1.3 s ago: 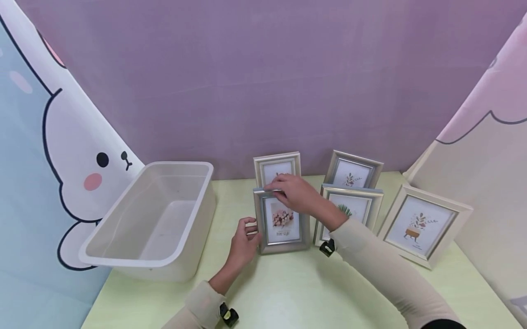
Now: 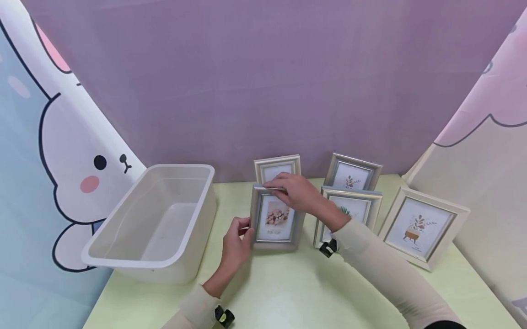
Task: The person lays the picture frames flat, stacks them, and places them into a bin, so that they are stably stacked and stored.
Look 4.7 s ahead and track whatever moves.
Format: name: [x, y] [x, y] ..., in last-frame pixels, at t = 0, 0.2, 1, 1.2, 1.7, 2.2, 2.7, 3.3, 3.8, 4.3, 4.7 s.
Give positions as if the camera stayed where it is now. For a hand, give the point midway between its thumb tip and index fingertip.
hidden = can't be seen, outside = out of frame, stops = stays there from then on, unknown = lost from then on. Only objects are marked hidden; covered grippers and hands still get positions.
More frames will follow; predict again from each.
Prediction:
gray picture frame with pink flower print: [277, 218] [273, 218] [270, 224] [271, 227] [271, 229] [275, 227] [276, 229] [278, 235] [278, 233] [278, 228] [273, 233]
left hand: [250, 225] [245, 221] [246, 211] [251, 212] [258, 213] [243, 210] [237, 208] [239, 207] [241, 208] [240, 216] [236, 214]
right hand: [266, 189] [268, 188] [291, 201] [298, 208] [301, 218] [309, 218] [311, 220] [314, 222] [314, 222] [314, 219] [308, 216]

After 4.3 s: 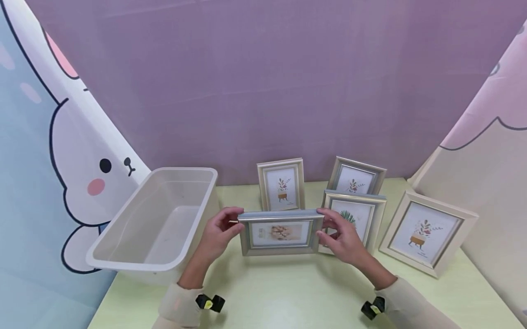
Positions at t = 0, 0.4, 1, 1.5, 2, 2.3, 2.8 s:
gray picture frame with pink flower print: [280, 232] [275, 237] [270, 253] [269, 262] [270, 264] stops
left hand: [242, 219] [238, 218] [235, 227] [236, 237] [239, 240] stops
right hand: [316, 223] [310, 220] [299, 228] [297, 238] [297, 246] [298, 251] [299, 247]

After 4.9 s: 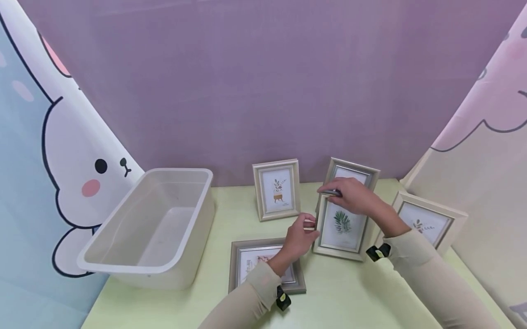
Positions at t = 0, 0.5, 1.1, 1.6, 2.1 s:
cream and silver picture frame with green leaf print: [343, 223] [342, 223] [342, 218] [333, 213] [312, 210]
left hand: [317, 227] [316, 227] [315, 223] [305, 209] [288, 195]
right hand: [322, 195] [322, 195] [323, 188] [326, 179] [325, 182]

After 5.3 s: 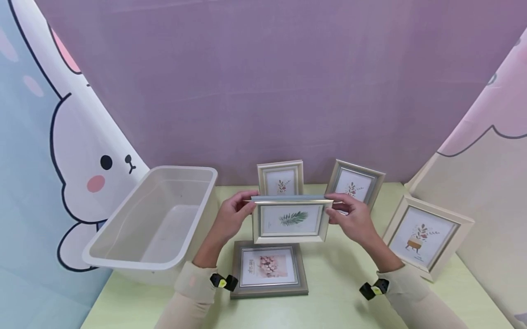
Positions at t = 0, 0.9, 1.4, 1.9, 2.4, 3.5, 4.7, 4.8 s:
cream and silver picture frame with green leaf print: [291, 219] [276, 243] [269, 252] [268, 257] stops
left hand: [255, 199] [241, 213] [235, 224] [234, 232] [235, 237] [244, 216] [261, 194] [261, 194]
right hand: [325, 205] [304, 218] [296, 226] [293, 232] [293, 236] [294, 209] [270, 167] [269, 167]

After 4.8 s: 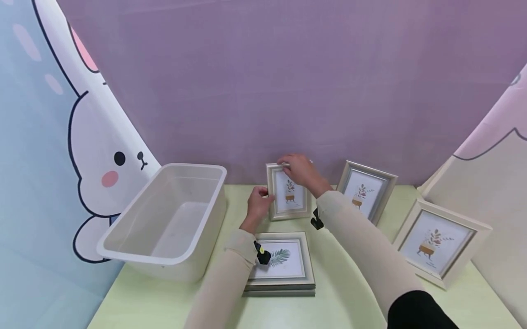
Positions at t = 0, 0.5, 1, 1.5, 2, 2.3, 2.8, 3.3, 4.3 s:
cream picture frame with potted plant print: [289, 191] [289, 191] [290, 186] [287, 188] [281, 189] [277, 192] [273, 193] [282, 193] [290, 197]
left hand: [269, 194] [268, 193] [269, 187] [266, 179] [267, 174] [268, 174] [270, 173] [258, 174] [257, 173]
right hand: [278, 166] [278, 166] [281, 160] [290, 160] [296, 165] [298, 174] [300, 180] [310, 181] [324, 185]

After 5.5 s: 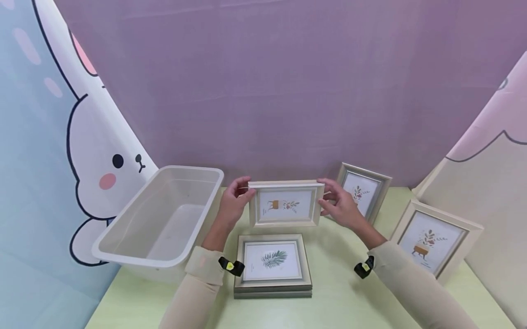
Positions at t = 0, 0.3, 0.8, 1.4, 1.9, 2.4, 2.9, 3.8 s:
cream picture frame with potted plant print: [285, 204] [284, 210] [279, 228] [273, 247] [271, 254] stops
left hand: [252, 185] [251, 188] [246, 201] [240, 221] [239, 230] [238, 233] [242, 227] [281, 195]
right hand: [317, 191] [315, 195] [308, 208] [298, 225] [297, 232] [295, 235] [298, 230] [320, 188]

